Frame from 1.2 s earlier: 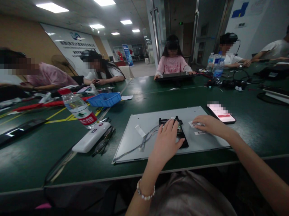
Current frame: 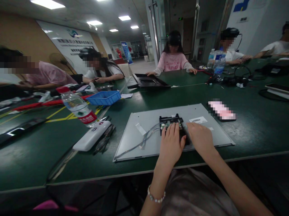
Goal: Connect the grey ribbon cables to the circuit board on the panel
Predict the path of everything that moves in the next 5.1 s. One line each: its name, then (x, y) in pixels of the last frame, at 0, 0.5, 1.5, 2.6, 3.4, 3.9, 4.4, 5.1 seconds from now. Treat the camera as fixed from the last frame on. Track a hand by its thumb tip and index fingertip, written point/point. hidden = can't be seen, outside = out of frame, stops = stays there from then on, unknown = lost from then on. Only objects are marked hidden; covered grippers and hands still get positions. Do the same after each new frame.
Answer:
long white tape strip: (140, 128) (140, 128) (140, 129) (146, 135) (143, 131) (137, 136) (138, 131) (138, 131)
small white tape piece: (187, 124) (186, 128) (186, 128) (186, 128) (190, 122) (197, 121) hidden hidden
small white tape piece: (173, 116) (173, 116) (173, 116) (173, 116) (173, 116) (173, 116) (173, 116) (184, 113)
left hand: (185, 137)/(180, 125) (185, 137)/(180, 125) (142, 134)/(144, 133) (149, 138)/(147, 131) (145, 134)/(148, 132) (141, 133)/(142, 130) (178, 137)/(174, 126) (177, 138)/(172, 124)
right hand: (190, 129)/(188, 130) (188, 131)/(185, 130) (191, 133)/(186, 130) (191, 132)/(187, 128) (195, 125)/(192, 127) (200, 121)/(197, 120) (175, 118)/(172, 117) (188, 114)/(184, 113)

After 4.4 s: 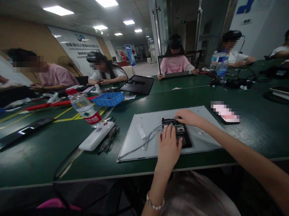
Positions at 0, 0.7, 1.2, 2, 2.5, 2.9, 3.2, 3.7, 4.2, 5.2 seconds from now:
small white tape piece: hidden hidden hidden hidden hidden (200, 123) (194, 123) (188, 127) stops
small white tape piece: (176, 118) (187, 115) (180, 116) (168, 119) hidden hidden hidden hidden hidden hidden
left hand: (181, 138)/(177, 127) (180, 140)/(175, 125) (180, 140)/(178, 129) (180, 140)/(178, 130) (179, 140)/(178, 129) (180, 140)/(178, 129) (180, 140)/(179, 129) (191, 137)/(189, 128) (191, 136)/(189, 130) (142, 136)/(144, 135)
right hand: (178, 119)/(175, 119) (191, 115)/(187, 114) unknown

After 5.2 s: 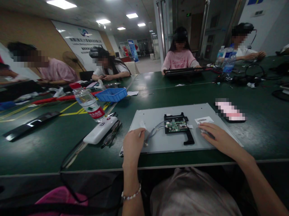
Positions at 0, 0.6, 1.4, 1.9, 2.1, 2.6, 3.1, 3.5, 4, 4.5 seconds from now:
long white tape strip: (144, 127) (153, 136) (150, 132) (145, 133) (143, 129) stops
small white tape piece: (190, 127) (190, 127) (190, 127) (190, 127) (190, 127) (189, 124) (202, 118) hidden hidden hidden
small white tape piece: hidden hidden hidden hidden hidden hidden hidden (167, 114) (186, 108) (188, 109)
left hand: (143, 132)/(146, 131) (157, 134)/(157, 130) (155, 134)/(150, 129) (148, 131)/(150, 128) (146, 131)/(149, 129) (162, 131)/(164, 127) (188, 138)/(184, 126) (187, 139)/(184, 127) (187, 139)/(184, 126) (166, 106)/(164, 99)
right hand: (203, 135)/(198, 128) (204, 135)/(198, 128) (204, 135)/(197, 128) (204, 135)/(197, 128) (204, 133)/(198, 128) (195, 126)/(191, 127) (203, 118)/(198, 115) (170, 117)/(167, 115) (187, 109)/(185, 110) (190, 111)/(188, 108)

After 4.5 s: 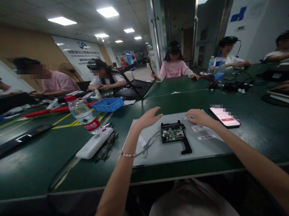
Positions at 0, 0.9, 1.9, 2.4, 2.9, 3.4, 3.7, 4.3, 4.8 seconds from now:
small white tape piece: hidden hidden hidden hidden (196, 127) (187, 131) (187, 133) stops
small white tape piece: (186, 117) (185, 117) (176, 121) hidden hidden hidden hidden hidden hidden
left hand: (163, 115)/(161, 108) (169, 139)/(169, 120) (169, 139)/(170, 121) (169, 139)/(169, 122) (169, 139)/(169, 121) (169, 139)/(169, 121) (180, 134)/(187, 128) (184, 136)/(190, 136) (184, 136)/(190, 134)
right hand: (187, 118)/(185, 116) (187, 118)/(185, 119) (177, 123)/(175, 124) (195, 126)/(192, 123) (201, 128)/(198, 130) (193, 134)/(190, 135) stops

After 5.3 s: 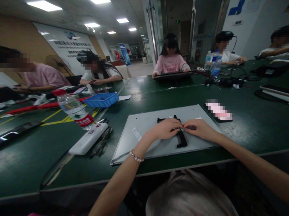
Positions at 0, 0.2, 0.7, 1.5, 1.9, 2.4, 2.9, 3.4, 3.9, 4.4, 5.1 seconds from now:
long white tape strip: (136, 134) (137, 134) (137, 135) (136, 134) (147, 142) (146, 139) (146, 139) (138, 132) (141, 132) (137, 130) (137, 130)
left hand: (180, 130)/(185, 131) (175, 127)/(180, 123) (139, 140)/(140, 134) (139, 138)/(140, 139) (151, 140)/(151, 141) (148, 141)/(147, 140) (151, 141)/(148, 134) (140, 130)/(142, 128) (146, 128)/(145, 127) (173, 139)/(171, 128) (172, 139)/(171, 129)
right hand: (187, 130)/(183, 130) (188, 129)/(184, 129) (191, 124)/(187, 123) (192, 126)/(188, 125) (192, 127)/(187, 126) (192, 127)/(188, 126) (189, 131)/(185, 127) (190, 126)/(187, 126) (188, 128)/(185, 129) (186, 128)/(183, 128) (189, 127)/(185, 128)

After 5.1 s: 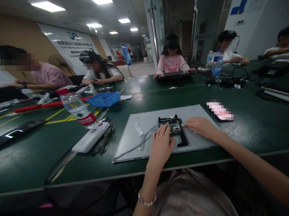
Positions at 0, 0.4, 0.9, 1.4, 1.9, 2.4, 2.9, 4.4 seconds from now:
small white tape piece: (183, 125) (191, 123) hidden hidden hidden hidden hidden hidden
small white tape piece: hidden hidden (172, 117) (178, 116) (184, 115) (167, 113) (164, 118) hidden
right hand: (189, 127)/(186, 128) (195, 123)/(192, 122) (173, 118)/(171, 118) unknown

